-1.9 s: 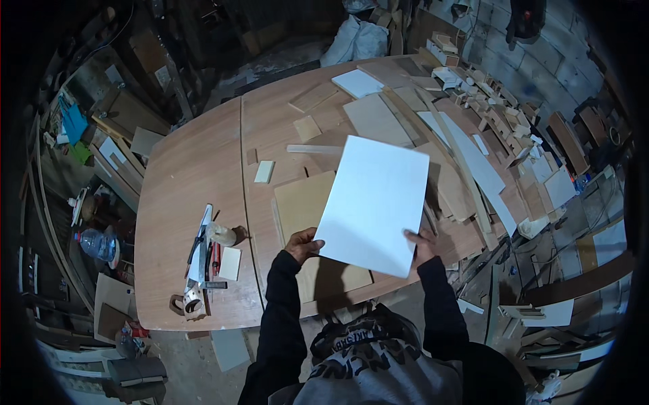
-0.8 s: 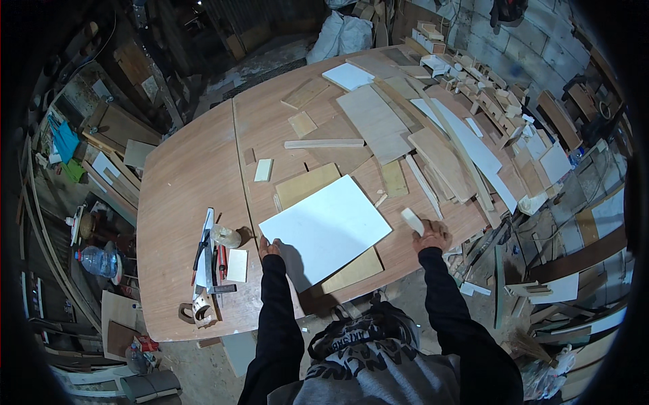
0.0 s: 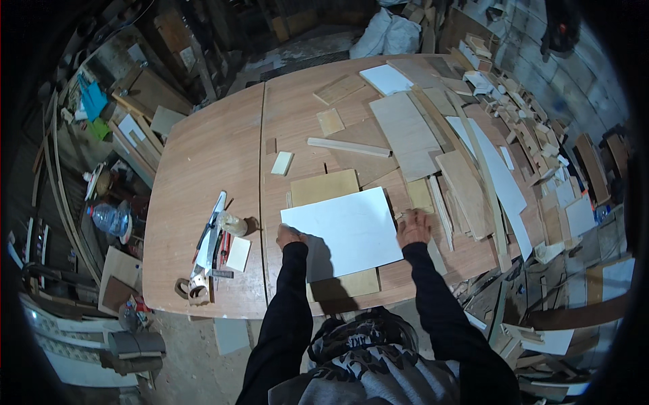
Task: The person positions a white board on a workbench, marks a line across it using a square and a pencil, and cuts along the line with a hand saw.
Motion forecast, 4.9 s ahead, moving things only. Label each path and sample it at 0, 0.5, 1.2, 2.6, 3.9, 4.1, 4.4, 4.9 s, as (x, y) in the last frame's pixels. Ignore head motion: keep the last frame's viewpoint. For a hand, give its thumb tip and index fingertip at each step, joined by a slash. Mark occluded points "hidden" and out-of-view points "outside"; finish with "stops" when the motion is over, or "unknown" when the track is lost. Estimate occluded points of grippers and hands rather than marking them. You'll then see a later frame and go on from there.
left hand: (301, 235)/(284, 226) (273, 246)/(267, 239) (212, 246)/(207, 240) (350, 297)/(344, 257) (330, 269)/(317, 257) (281, 266)/(267, 255) (230, 267)/(219, 261) (225, 258)/(217, 254)
right hand: (406, 223)/(412, 210) (396, 233)/(407, 216) (310, 266)/(309, 263) (362, 247)/(356, 237) (362, 271)/(364, 262) (345, 272)/(346, 266) (313, 283)/(314, 279) (292, 290)/(291, 287)

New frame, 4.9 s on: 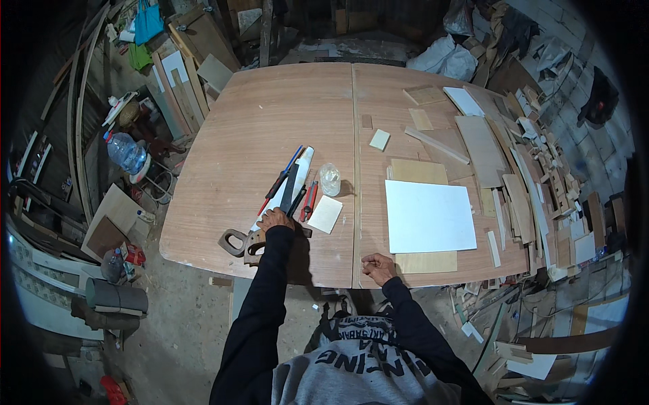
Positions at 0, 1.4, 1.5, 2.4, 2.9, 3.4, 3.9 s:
metal try square: (288, 196) (310, 223) (306, 225) (372, 225) (439, 220) (450, 215) (444, 223)
left hand: (287, 220)/(277, 213) (284, 236)/(270, 226) (282, 235)/(270, 226) (365, 242)/(363, 234) (430, 242)/(424, 231) (447, 246)/(444, 239) (437, 258)/(438, 247)
right hand: (364, 264)/(362, 261) (334, 254)/(328, 244) (332, 254)/(326, 244) (393, 276)/(388, 261) (448, 265)/(446, 254) (438, 263)/(439, 252) (427, 266)/(426, 262)

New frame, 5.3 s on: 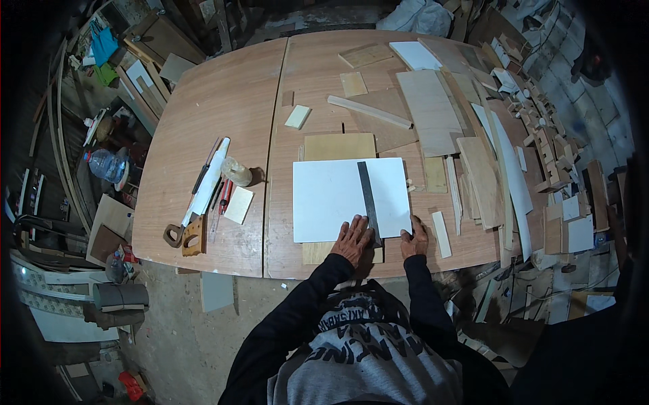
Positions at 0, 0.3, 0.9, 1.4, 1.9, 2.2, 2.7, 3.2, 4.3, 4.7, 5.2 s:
dark pencil: (216, 195) (216, 195) (216, 195) (216, 195) (216, 195) (216, 195) (216, 195) (215, 195) (408, 222) (404, 208) (391, 176)
left hand: (360, 249)/(371, 227) (358, 248)/(372, 228) (367, 251)/(372, 220) (365, 251)/(370, 218) (366, 248)/(372, 214) (355, 239)/(357, 215) (226, 204)/(221, 204) (220, 212)/(216, 212) (372, 224)/(366, 190) (370, 228)/(368, 189) (363, 219)/(369, 189)
right hand: (405, 233)/(412, 215) (402, 233)/(411, 216) (404, 232)/(412, 214) (404, 233)/(411, 215) (377, 247)/(376, 230) (380, 248)/(378, 234) (377, 233)/(377, 226) (343, 248)/(346, 247) (407, 217)/(400, 214) (402, 204)/(399, 204) (387, 174)/(384, 172)

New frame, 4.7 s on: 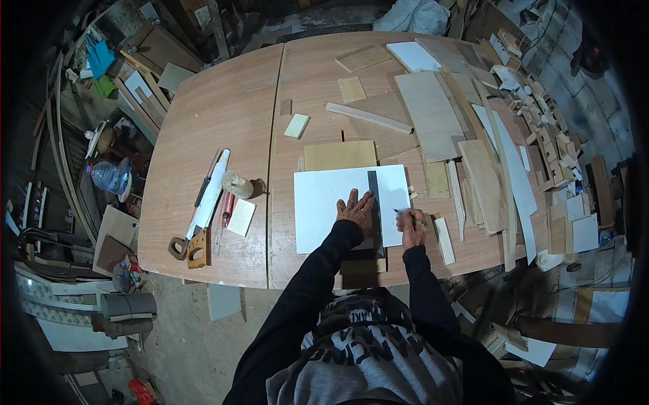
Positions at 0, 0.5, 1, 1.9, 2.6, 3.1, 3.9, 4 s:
metal try square: (376, 213) (377, 213) (377, 213) (378, 213) (377, 214) (373, 212) (373, 200) (373, 200)
dark pencil: (407, 217) (393, 184) (392, 181) (397, 246) (409, 216) (409, 217) (403, 219) (403, 218)
right hand: (405, 211)/(402, 211) (389, 181)/(386, 179) (387, 180)/(385, 178) (395, 243)/(393, 240) (410, 210)/(404, 210) (408, 214)/(400, 213) (397, 220)/(394, 216) (397, 220)/(394, 216)

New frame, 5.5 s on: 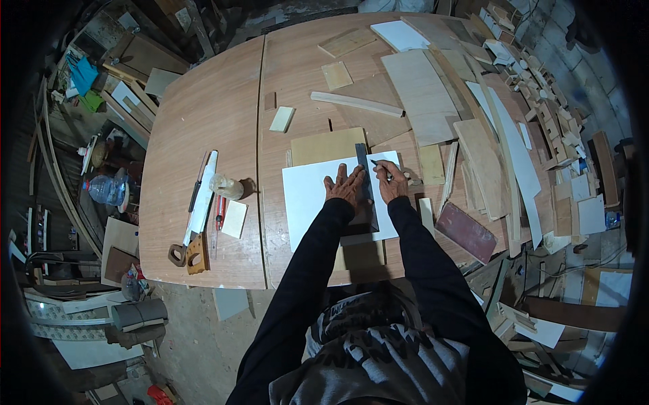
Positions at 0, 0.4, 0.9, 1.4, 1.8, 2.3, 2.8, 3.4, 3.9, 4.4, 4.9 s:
metal try square: hidden (367, 187) (368, 187) (369, 188) (369, 189) (360, 189) (287, 198) (272, 204) (269, 203) (264, 209) (264, 209)
dark pencil: (384, 169) (383, 165) (381, 164) (384, 174) (418, 194) (410, 208) (334, 214) (281, 211) (272, 224) stops
right hand: (379, 167)/(377, 162) (378, 165)/(377, 161) (375, 164)/(376, 159) (379, 173)/(379, 172) (415, 192)/(413, 188) (411, 201)/(408, 206) (336, 215)/(339, 210) (285, 222)/(288, 211) (315, 219)/(320, 206) (418, 237)/(438, 231) (456, 247)/(481, 220)

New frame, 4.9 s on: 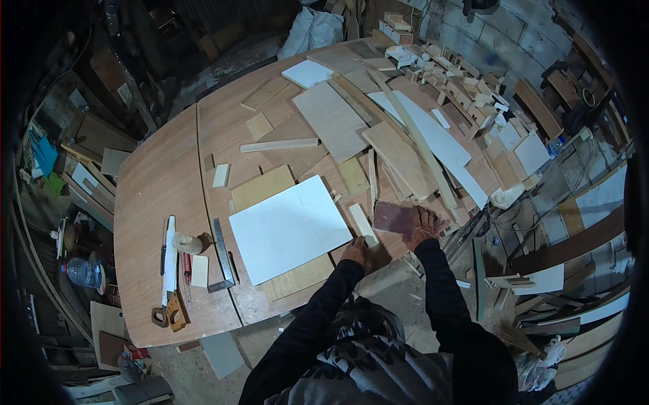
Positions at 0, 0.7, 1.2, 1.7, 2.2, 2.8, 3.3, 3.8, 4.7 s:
maroon sanding block: (402, 220) (375, 229) (276, 229) (244, 250) (240, 234) (220, 228) stops
left hand: (367, 260)/(365, 240) (378, 251)/(376, 247) (280, 239)/(285, 238) (248, 258)/(269, 252) (232, 251)/(245, 247) (242, 236)/(218, 233) (203, 273)/(193, 270) (172, 287)/(166, 287) (196, 313)/(184, 307)
right hand: (404, 239)/(417, 207) (376, 240)/(387, 231) (290, 242)/(291, 231) (253, 238)/(257, 233) (255, 223)/(260, 224) (286, 240)/(283, 234) (265, 246)/(266, 246) (266, 280)/(265, 280) (238, 302)/(238, 302)

